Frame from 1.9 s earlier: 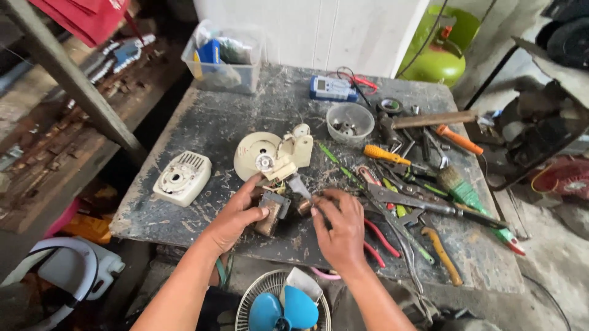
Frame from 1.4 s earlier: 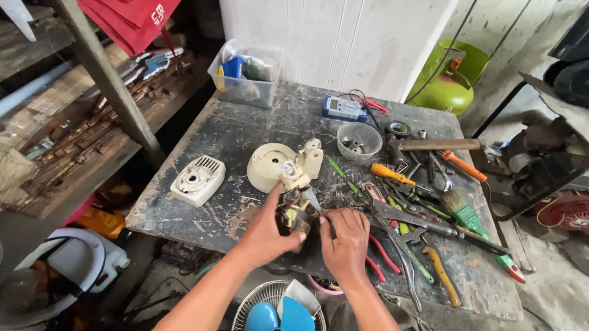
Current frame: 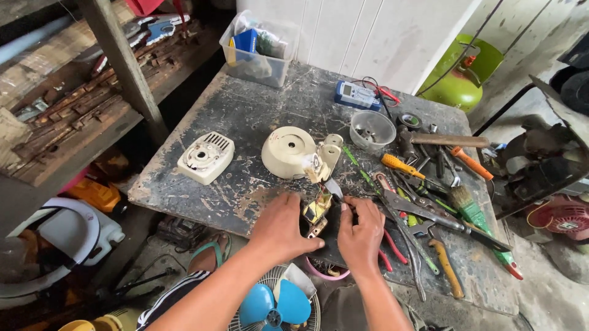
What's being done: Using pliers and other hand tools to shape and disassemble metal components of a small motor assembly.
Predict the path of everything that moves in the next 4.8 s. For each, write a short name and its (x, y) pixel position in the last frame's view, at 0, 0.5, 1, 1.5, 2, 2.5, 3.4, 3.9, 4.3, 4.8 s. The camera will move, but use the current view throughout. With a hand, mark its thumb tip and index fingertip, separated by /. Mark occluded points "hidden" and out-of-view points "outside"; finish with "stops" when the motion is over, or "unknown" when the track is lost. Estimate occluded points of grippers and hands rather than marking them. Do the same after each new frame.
cream fan base with motor bracket and rotor: (318, 174) (316, 173) (316, 173) (316, 173) (316, 173) (315, 172) (308, 168) stops
motor stator with yellow-taped coil: (316, 214) (305, 208) (309, 209) (310, 209) (311, 211) (313, 213) (290, 204) (290, 206) (292, 201) (288, 211)
left hand: (323, 247)/(298, 193) (296, 228)/(294, 192) (297, 227)/(301, 192) (296, 227)/(301, 190) (295, 228)/(304, 193) (305, 235)/(308, 196) (278, 196)/(293, 196) (282, 193)/(295, 196) (295, 211)/(294, 194) (276, 227)/(290, 188)

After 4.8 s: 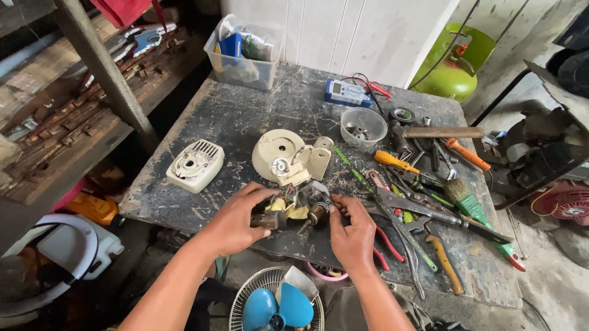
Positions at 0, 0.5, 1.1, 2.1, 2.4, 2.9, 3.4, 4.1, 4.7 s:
left hand: (266, 232)/(279, 191) (257, 234)/(275, 197) (272, 225)/(281, 194) (274, 202)/(273, 204) (280, 200)/(271, 205) (263, 209)/(269, 201) (266, 208)/(269, 202) (256, 210)/(262, 204) (266, 220)/(265, 192)

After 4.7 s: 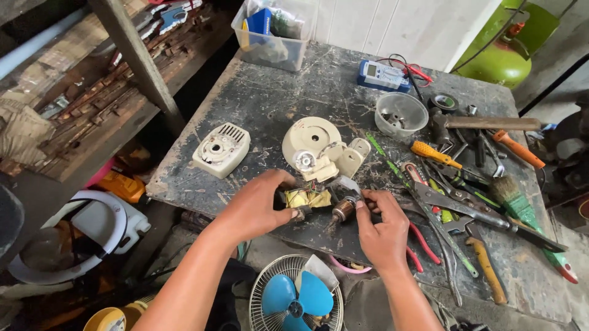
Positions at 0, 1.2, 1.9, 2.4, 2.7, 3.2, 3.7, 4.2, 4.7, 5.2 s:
motor stator with yellow-taped coil: (301, 201) (302, 200) (310, 199) (307, 199) (304, 198) (305, 191) (301, 202) (288, 181) (291, 177) (295, 178)
left hand: (293, 212)/(292, 181) (296, 210)/(295, 184) (306, 184)/(305, 187) (317, 206)/(299, 181) (305, 212)/(297, 184) (306, 198)/(302, 174) (292, 228)/(288, 179) (298, 204)/(281, 156) (308, 179)/(292, 144) (310, 173)/(298, 138)
right hand: (362, 203)/(362, 196) (362, 202)/(362, 195) (362, 202)/(362, 196) (363, 202)/(362, 195) (365, 200)/(365, 192) (365, 201)/(366, 194) (367, 204)/(367, 199) (359, 210)/(360, 212) (335, 222)/(339, 216) (359, 208)/(358, 211)

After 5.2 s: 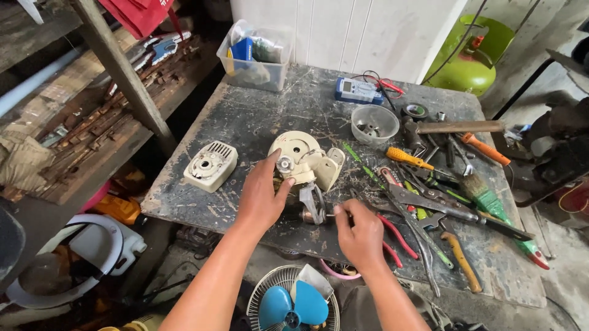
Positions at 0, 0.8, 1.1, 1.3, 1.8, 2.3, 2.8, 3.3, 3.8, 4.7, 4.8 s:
cream fan base with motor bracket and rotor: (300, 172) (304, 174) (304, 175) (304, 173) (310, 175) (316, 185) (311, 185) (309, 184) stops
motor stator with yellow-taped coil: (278, 186) (282, 186) (283, 185) (283, 183) (280, 184) (269, 184) (258, 184) stops
red-handled pliers: (391, 234) (391, 234) (391, 234) (391, 234) (391, 234) (391, 234) (391, 234) (391, 234) (391, 234) (391, 234) (395, 220)
long steel slip-joint pliers: (416, 233) (416, 233) (416, 233) (416, 233) (416, 233) (416, 233) (419, 235) (421, 237) (415, 237) (432, 259) (432, 255)
large flat steel wrench with dark handle: (443, 208) (443, 208) (443, 208) (443, 208) (443, 208) (443, 208) (443, 208) (443, 208) (427, 203) (473, 216) (476, 218)
left hand: (290, 179)/(278, 149) (302, 186)/(291, 149) (301, 186)/(293, 153) (302, 185)/(293, 151) (304, 192)/(292, 159) (301, 200)/(316, 169) (297, 202)/(312, 182) (316, 196)/(309, 183) (302, 196)/(309, 175) (305, 194)/(313, 170) (305, 194)/(314, 169)
right hand: (339, 210)/(339, 213) (343, 208)/(340, 213) (341, 215)/(344, 224) (335, 224)/(343, 233) (308, 236)/(311, 254) (286, 259)/(288, 258) (395, 223)/(394, 217) (417, 238)/(423, 231) (442, 197)/(443, 193) (391, 230)/(396, 190) (399, 228)/(398, 191)

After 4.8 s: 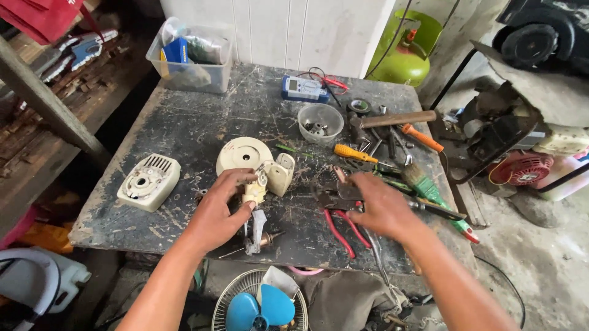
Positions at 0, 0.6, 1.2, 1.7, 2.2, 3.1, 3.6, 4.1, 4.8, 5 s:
yellow-orange screwdriver: (352, 154) (352, 154) (352, 154) (352, 154) (355, 149) (358, 122) (317, 156) (294, 181) (267, 211) (266, 208)
long steel slip-joint pliers: (375, 248) (361, 224) (360, 214) stops
large flat steel wrench with dark handle: (414, 205) (418, 199) (396, 190) stops
stars-and-stripes screwdriver: (341, 175) (341, 175) (323, 166) (316, 172) (328, 176) stops
left hand: (250, 203)/(257, 177) (250, 203)/(256, 174) (251, 202)/(258, 180) (257, 197)/(262, 187) (256, 195)/(258, 189) (257, 200)/(260, 189) (254, 204)/(257, 189) (252, 206)/(258, 194) (257, 204)/(264, 191) (257, 203)/(263, 191)
right hand: (349, 222)/(346, 187) (362, 184)/(363, 162) (320, 176)/(330, 164) (311, 177)/(318, 164) (368, 158)/(366, 153) (370, 158)/(360, 135) (334, 193)/(322, 179) (294, 215)/(300, 215) (274, 224)/(273, 219) (272, 222)/(272, 213)

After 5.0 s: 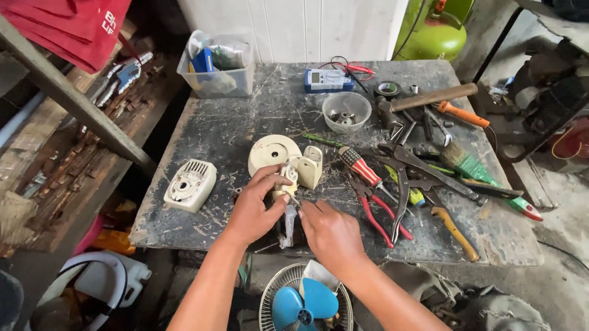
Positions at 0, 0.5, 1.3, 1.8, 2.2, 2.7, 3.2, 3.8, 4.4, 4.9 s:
yellow-orange screwdriver: (296, 201) (281, 209) (278, 211) (282, 206) (281, 210) (288, 200) (287, 184) (381, 140) (403, 155) (398, 163)
left hand: (286, 197)/(292, 185) (282, 196)/(286, 183) (279, 190)/(286, 181) (279, 188)/(288, 180) (279, 191)/(289, 183) (276, 179)/(289, 176) (276, 173)/(290, 172) (288, 192)/(291, 179) (290, 199)/(291, 179) (290, 197)/(292, 177)
right hand: (303, 214)/(303, 206) (298, 215)/(297, 206) (300, 214)/(301, 203) (301, 211)/(301, 203) (295, 207)/(295, 201) (301, 205)/(301, 198) (285, 187)/(286, 176) (356, 109)/(359, 99) (391, 163)/(399, 151) (391, 175)/(393, 150)

